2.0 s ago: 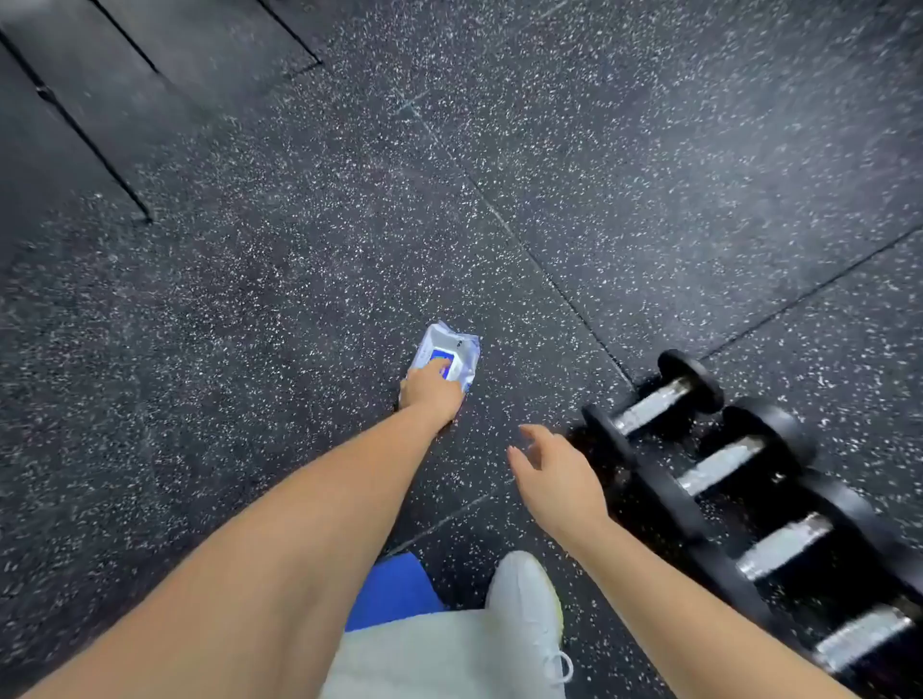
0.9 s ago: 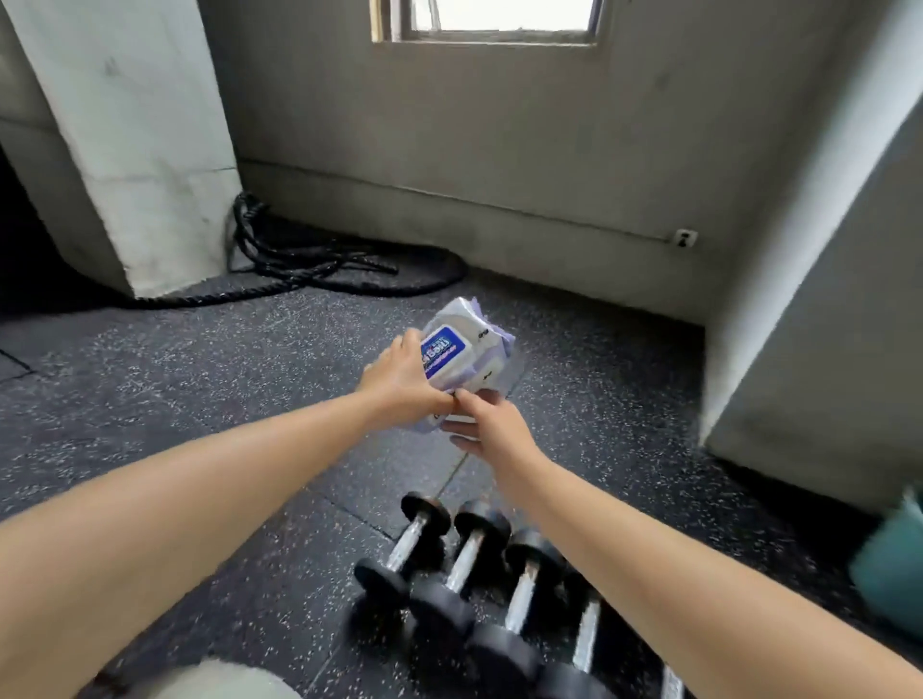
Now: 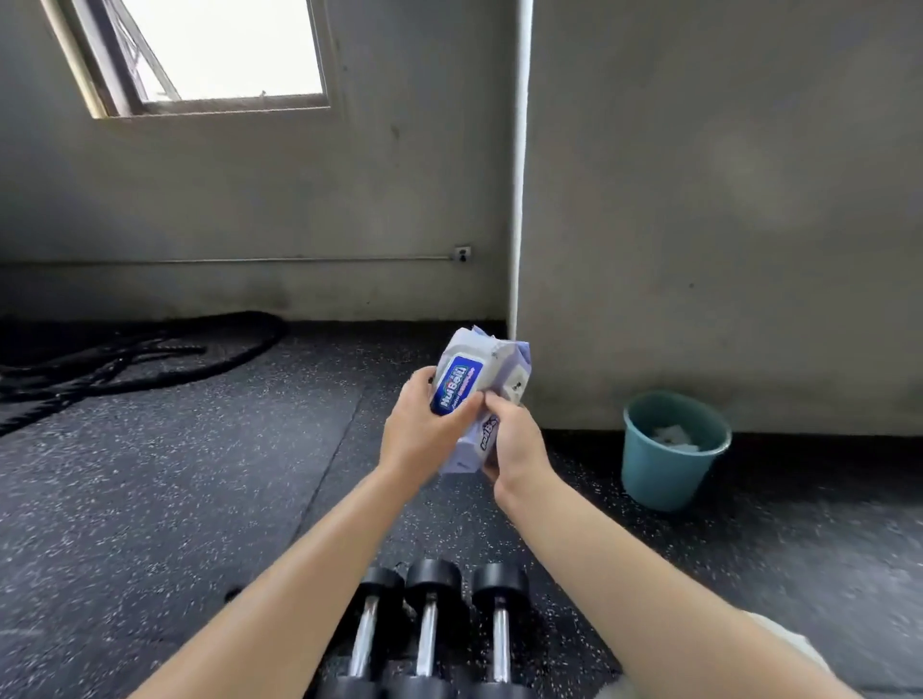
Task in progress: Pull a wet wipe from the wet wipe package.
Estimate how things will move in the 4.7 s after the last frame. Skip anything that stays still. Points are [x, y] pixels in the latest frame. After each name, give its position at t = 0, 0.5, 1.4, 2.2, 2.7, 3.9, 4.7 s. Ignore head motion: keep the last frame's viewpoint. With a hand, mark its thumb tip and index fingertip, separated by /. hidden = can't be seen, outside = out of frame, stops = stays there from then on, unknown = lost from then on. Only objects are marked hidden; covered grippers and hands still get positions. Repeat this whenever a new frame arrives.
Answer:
purple wet wipe package: [477, 396] [425, 432] [453, 452] [473, 468] [473, 470] [468, 480] [469, 502]
white wet wipe: hidden hidden hidden hidden hidden [480, 464] [523, 431]
left hand: [486, 398]/[455, 383] [404, 400]/[385, 436] [433, 433]/[463, 444] [458, 449]/[484, 456] [459, 456]/[484, 454] [480, 475]/[483, 482] [482, 493]/[476, 504]
right hand: [478, 400]/[470, 388] [444, 427]/[436, 414] [469, 448]/[474, 446] [487, 458]/[491, 467] [485, 476]/[491, 480] [476, 446]/[490, 452] [545, 398]/[533, 397]

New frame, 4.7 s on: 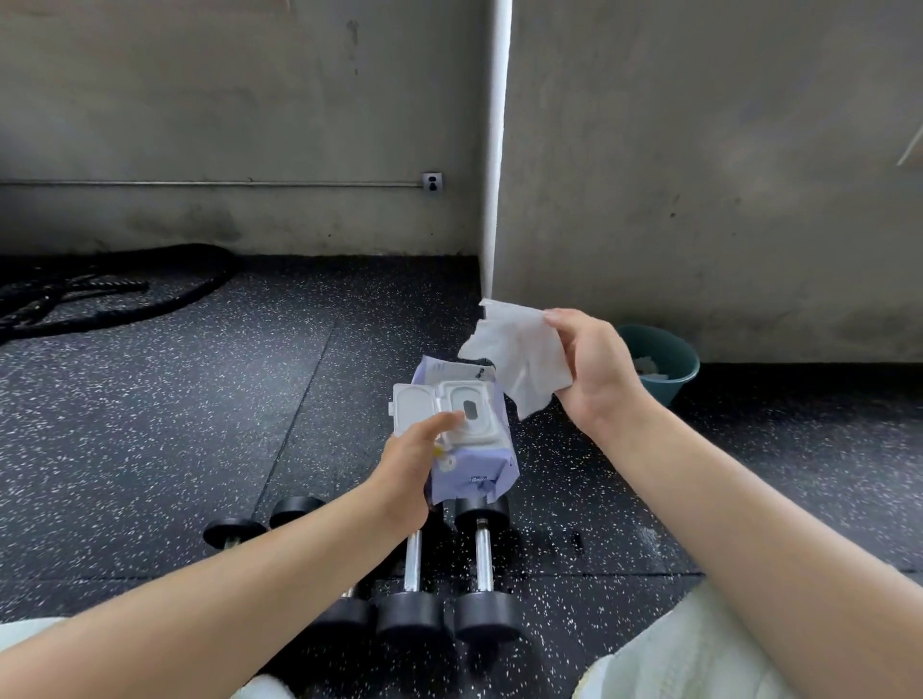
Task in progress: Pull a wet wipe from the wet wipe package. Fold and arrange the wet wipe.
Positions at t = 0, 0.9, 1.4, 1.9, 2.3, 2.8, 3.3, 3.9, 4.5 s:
purple wet wipe package: [464, 428] [320, 449] [27, 657] outside hidden hidden hidden hidden hidden
white wet wipe: [519, 355] [397, 456] [117, 623] outside [252, 533] [536, 474] [603, 383] [607, 390] [601, 367]
left hand: [477, 419]/[468, 431] [316, 418]/[321, 399] [39, 640]/[50, 590] outside [210, 547]/[216, 521] [529, 421]/[528, 435] [611, 375]/[624, 368] [598, 368]/[595, 399] [582, 339]/[624, 370]
right hand: [544, 319]/[530, 319] [353, 388]/[335, 414] [49, 634]/[75, 634] outside [254, 511]/[248, 507] [524, 452]/[527, 437] [615, 350]/[603, 364] [637, 358]/[632, 360] [604, 376]/[603, 379]

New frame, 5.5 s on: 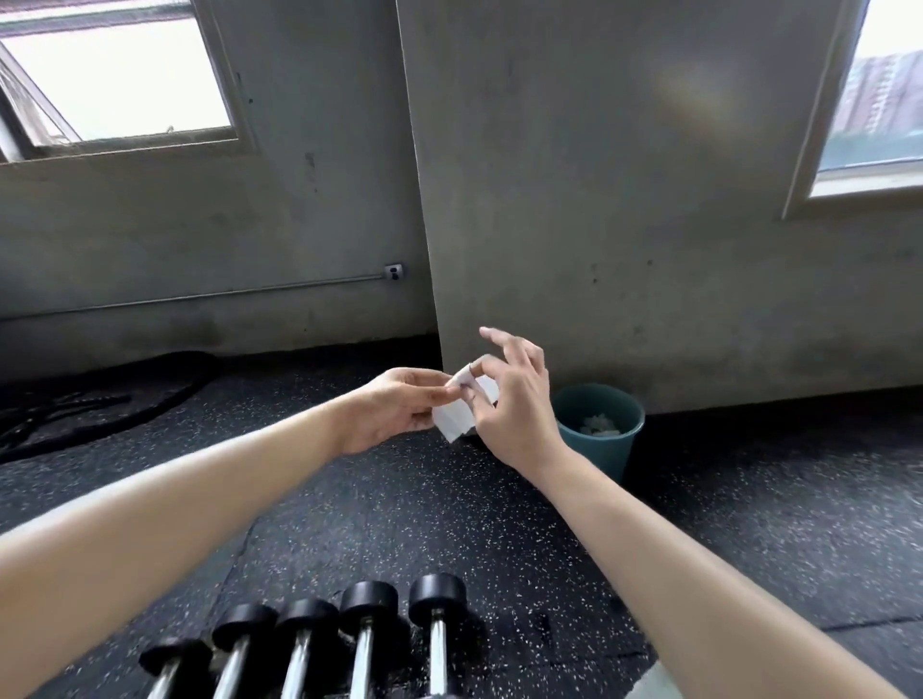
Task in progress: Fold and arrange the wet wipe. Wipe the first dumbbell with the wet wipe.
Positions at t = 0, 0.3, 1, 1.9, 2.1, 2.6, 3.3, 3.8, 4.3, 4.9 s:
white wet wipe: [461, 404] [435, 410] [466, 577] [431, 641] [429, 619] [430, 622] [428, 666] [432, 683] stops
left hand: [460, 392]/[468, 397] [437, 408]/[427, 411] [415, 618]/[415, 605] outside outside outside outside outside stops
right hand: [464, 385]/[461, 385] [443, 394]/[450, 390] [468, 565]/[465, 564] [442, 667]/[432, 658] [442, 627]/[435, 621] [444, 635]/[437, 628] [438, 672]/[428, 675] [446, 684]/[434, 692] stops

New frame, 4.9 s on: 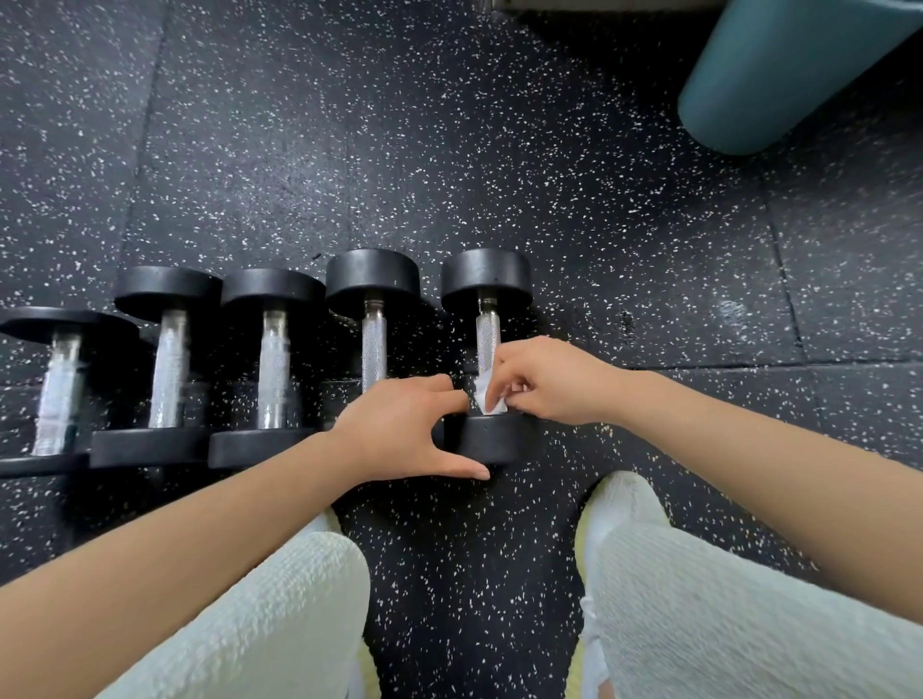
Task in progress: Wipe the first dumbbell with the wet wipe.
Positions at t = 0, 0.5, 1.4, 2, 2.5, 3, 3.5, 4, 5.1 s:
white wet wipe: [487, 392] [481, 371] [493, 319] [494, 321] [495, 323] [501, 337] [497, 345] [502, 364] [498, 388]
black dumbbell with chrome handle: [489, 356] [489, 357] [499, 359] [504, 360] [504, 359] [508, 359] [506, 360] [514, 358] [515, 359]
left hand: [489, 473]/[457, 423] [488, 472]/[451, 425] [482, 472]/[467, 424] [488, 474]/[482, 411] [478, 471]/[477, 411] [486, 473]/[486, 410] [479, 465]/[481, 411] [486, 469]/[484, 404] [489, 473]/[476, 416]
right hand: [511, 399]/[488, 408] [499, 383]/[485, 386] [506, 338]/[505, 332] [502, 333]/[500, 333] [508, 350]/[503, 343] [513, 359]/[508, 354] [523, 373]/[511, 372] [524, 381]/[511, 382] [534, 401]/[512, 408]

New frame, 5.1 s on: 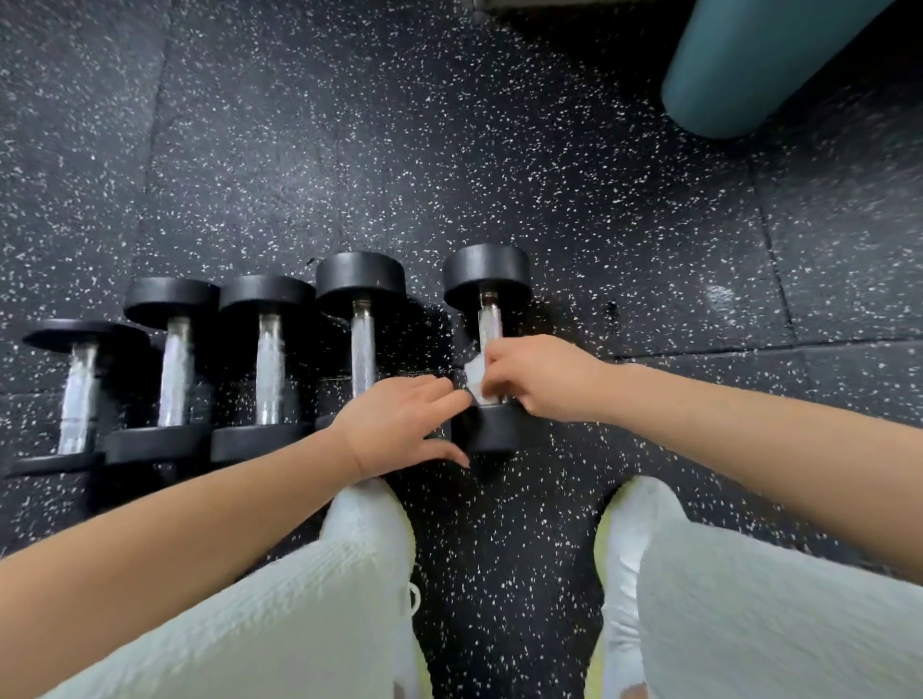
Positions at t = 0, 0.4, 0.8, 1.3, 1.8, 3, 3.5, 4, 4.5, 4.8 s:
white wet wipe: [479, 378] [473, 299] [478, 341] [496, 335] [502, 348] [500, 335] [508, 313] [507, 305] [507, 307] [517, 359]
black dumbbell with chrome handle: [490, 349] [491, 348] [491, 351] [507, 349] [510, 348] [517, 349] [524, 347] [529, 348] stops
left hand: [470, 459]/[459, 405] [471, 454]/[462, 401] [470, 459]/[462, 407] [499, 454]/[485, 409] [503, 452]/[490, 407] [524, 455]/[503, 406] [531, 452]/[516, 406] [534, 452]/[528, 403] stops
right hand: [514, 390]/[493, 397] [505, 319]/[489, 307] [503, 359]/[493, 358] [518, 348]/[507, 344] [519, 360]/[511, 359] [511, 346]/[509, 350] [532, 334]/[524, 336] [544, 329]/[521, 307] [541, 328]/[523, 320] [544, 377]/[535, 380]

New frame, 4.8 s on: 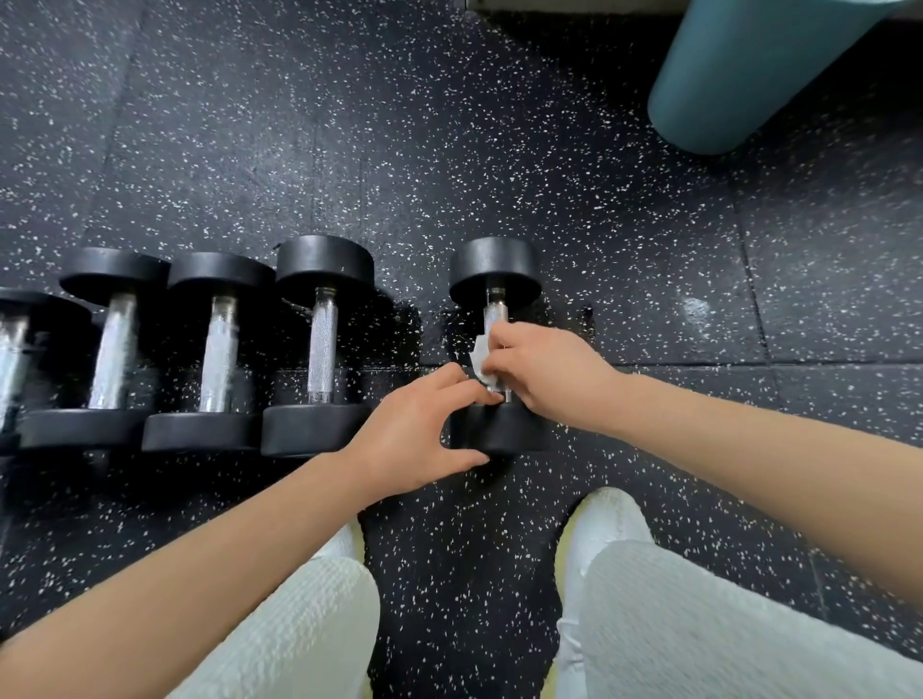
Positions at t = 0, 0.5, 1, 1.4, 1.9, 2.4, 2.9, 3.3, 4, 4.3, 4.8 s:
white wet wipe: [483, 360] [484, 376] [490, 375] [490, 378] [493, 379] [501, 379] [504, 376] [502, 367] [506, 312] [509, 336] [511, 367]
black dumbbell with chrome handle: [498, 346] [495, 346] [504, 345] [503, 345] [508, 346] [515, 346] [516, 346] [516, 346] [522, 346] stops
left hand: [489, 458]/[496, 402] [487, 462]/[478, 410] [498, 439]/[493, 406] [501, 440]/[480, 403] [509, 442]/[482, 406] [513, 461]/[501, 409] [512, 460]/[502, 407] [508, 460]/[500, 407] [519, 461]/[516, 405] stops
right hand: [511, 381]/[501, 383] [508, 391]/[490, 402] [509, 387]/[499, 399] [512, 393]/[494, 404] [514, 391]/[502, 403] [519, 391]/[507, 400] [522, 380]/[505, 392] [524, 380]/[511, 387] [541, 342]/[528, 334] [537, 365]/[525, 359] [535, 379]/[521, 387]

